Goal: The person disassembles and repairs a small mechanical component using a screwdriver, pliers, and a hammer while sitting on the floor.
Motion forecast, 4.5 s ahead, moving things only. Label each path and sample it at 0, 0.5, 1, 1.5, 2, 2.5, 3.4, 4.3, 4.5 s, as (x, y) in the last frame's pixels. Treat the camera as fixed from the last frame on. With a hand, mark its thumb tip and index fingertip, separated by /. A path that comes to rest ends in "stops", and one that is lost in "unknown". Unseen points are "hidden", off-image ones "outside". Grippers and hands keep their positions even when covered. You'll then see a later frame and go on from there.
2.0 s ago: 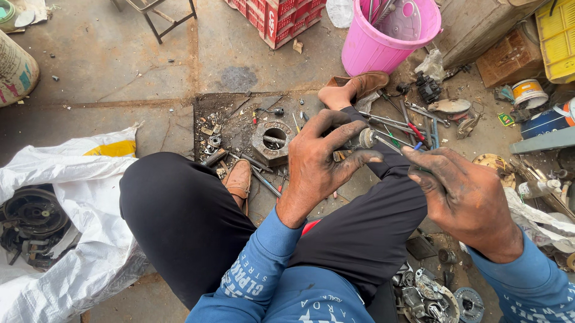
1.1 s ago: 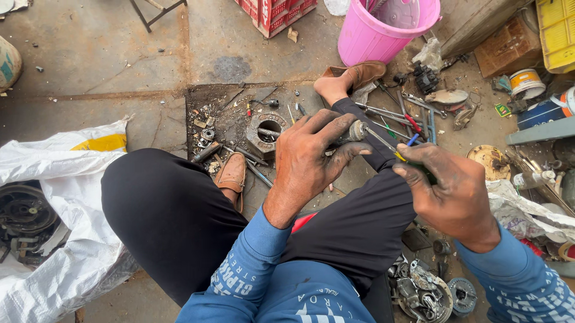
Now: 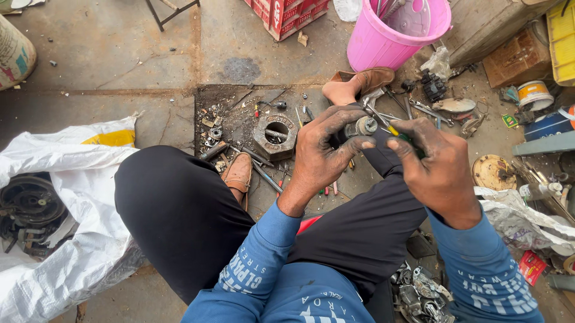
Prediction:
black and silver mechanical component: (359, 127) (360, 136) (364, 142) (366, 140) (361, 135) (373, 137) (367, 134) (374, 136) (378, 137)
short green screwdriver with yellow collar: (394, 131) (401, 143) (434, 141) (419, 140) (411, 147) (418, 150) (434, 139) (428, 153) (418, 149)
left hand: (374, 142)/(364, 113) (365, 154)/(375, 130) (379, 168)/(378, 132) (380, 163)/(379, 130) (377, 159)/(375, 123) (381, 156)/(380, 121) (380, 153)/(375, 119) (379, 156)/(383, 119) (376, 149)/(385, 117)
right hand: (397, 139)/(400, 125) (406, 149)/(404, 135) (406, 153)/(413, 132) (398, 143)/(406, 133) (400, 155)/(409, 128) (394, 147)/(402, 139) (411, 134)/(416, 134) (393, 153)/(407, 136) (379, 154)/(398, 129)

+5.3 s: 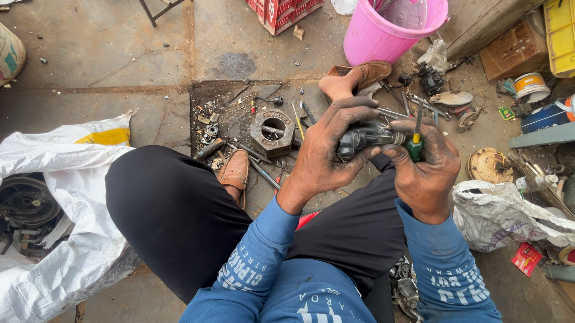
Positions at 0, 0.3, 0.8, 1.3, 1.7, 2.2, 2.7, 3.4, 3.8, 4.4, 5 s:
black and silver mechanical component: (367, 139) (362, 138) (355, 136) (354, 134) (328, 114) (273, 95) (319, 112) (346, 128) (355, 127) (366, 133) (377, 152)
short green screwdriver with yellow collar: (416, 138) (416, 137) (402, 137) (416, 132) (389, 133) (383, 102) (425, 118) (401, 137) (414, 139) (427, 138) (408, 125)
left hand: (378, 152)/(371, 111) (374, 150)/(362, 125) (366, 148)/(355, 126) (368, 141)/(353, 124) (338, 119)/(327, 109) (276, 102)/(268, 92) (317, 124)/(313, 103) (347, 142)/(341, 118) (354, 140)/(341, 116) (375, 150)/(356, 126) (395, 159)/(373, 121)
right hand: (383, 146)/(398, 129) (385, 144)/(395, 125) (379, 152)/(381, 126) (376, 140)/(396, 126) (363, 154)/(371, 131) (361, 114)/(376, 84) (398, 123)/(401, 111) (370, 141)/(383, 125) (382, 136)/(396, 128) (398, 140)/(404, 127) (402, 133)/(391, 119)

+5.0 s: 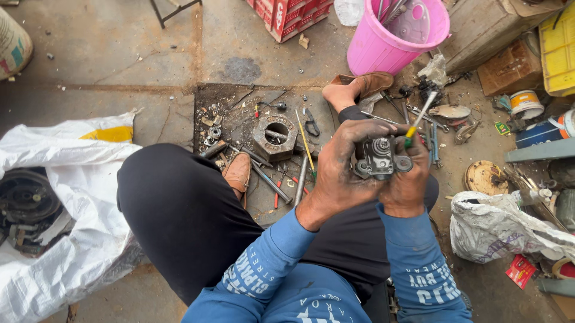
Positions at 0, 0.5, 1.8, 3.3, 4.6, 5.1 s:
black and silver mechanical component: (381, 156) (388, 160) (385, 162) (270, 147) (272, 152) (272, 152)
short green screwdriver with yellow collar: (411, 131) (398, 122) (392, 113) (384, 147) (320, 171) (322, 183)
left hand: (400, 164)/(380, 126) (395, 168)/(391, 131) (396, 172)/(393, 130) (274, 157)/(265, 136) (270, 139)/(251, 115) (204, 56)/(204, 32)
right hand: (405, 138)/(395, 125) (402, 142)/(383, 128) (379, 149)/(370, 129) (383, 143)/(367, 143) (314, 174)/(324, 171) (317, 189)/(326, 185)

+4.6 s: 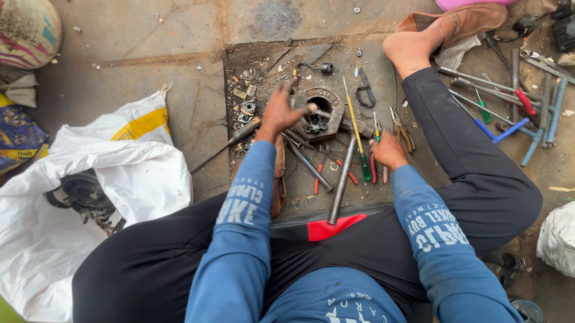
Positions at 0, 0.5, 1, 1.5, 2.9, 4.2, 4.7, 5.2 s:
short green screwdriver with yellow collar: (377, 136) (378, 150) hidden hidden hidden hidden hidden hidden
dark steel punch: (297, 138) (297, 138) (297, 138) (297, 138) (297, 138) (295, 124) (294, 121) (295, 74)
left hand: (314, 111)/(294, 76) (224, 26)/outside (222, 48)/(223, 25) (228, 70)/(226, 52) (295, 146)/(300, 139) (290, 140)/(294, 137) (285, 124)/(291, 120) (292, 69)/(293, 66)
right hand: (369, 141)/(383, 135) (370, 157)/(383, 151) (361, 150)/(371, 146) (365, 152)/(372, 147) (370, 139)/(384, 136) (362, 145)/(372, 140) stops

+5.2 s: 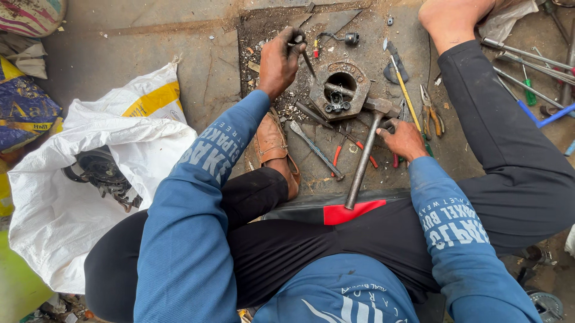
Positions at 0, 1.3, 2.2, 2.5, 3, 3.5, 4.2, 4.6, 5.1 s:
hammer with steel handle: (369, 144) (369, 144) (369, 139) (377, 137) (394, 109) (360, 115) (360, 111) (376, 114) (361, 107)
dark steel punch: (305, 56) (342, 83) (344, 80) (340, 81) (348, 90) hidden hidden (349, 93) (351, 94)
left hand: (303, 45)/(304, 42) (335, 91)/(347, 75) (343, 86)/(347, 73) (337, 87)/(345, 76) (343, 93)/(348, 81) (341, 97)/(352, 84) stops
right hand: (378, 132)/(390, 124) (376, 134)/(385, 128) (365, 133)/(372, 136) (370, 124)/(369, 126) (383, 127)/(402, 98) (364, 136)/(368, 100) (364, 136)/(370, 101) (365, 135)/(371, 99) (367, 129)/(369, 95)

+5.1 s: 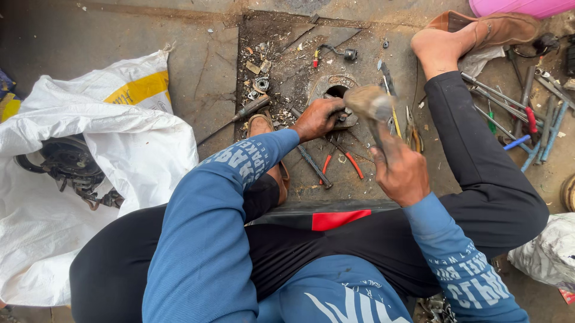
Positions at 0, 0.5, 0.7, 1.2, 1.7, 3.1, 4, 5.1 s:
hammer with steel handle: (378, 127) (373, 127) (406, 140) (390, 141) (384, 140) (367, 132) (380, 133) (380, 154)
left hand: (339, 115)/(350, 103) (341, 116)/(348, 105) (341, 117)/(345, 107) (337, 116)/(346, 105) (340, 119)/(347, 111) (337, 120)/(345, 110) (335, 119)/(340, 111) (338, 127)/(331, 100)
right hand: (375, 148)/(383, 117) (374, 150)/(380, 117) (396, 162)/(411, 131) (379, 158)/(386, 133) (374, 156)/(380, 129) (368, 153)/(371, 127) (372, 154)/(373, 130) (373, 147)/(377, 153)

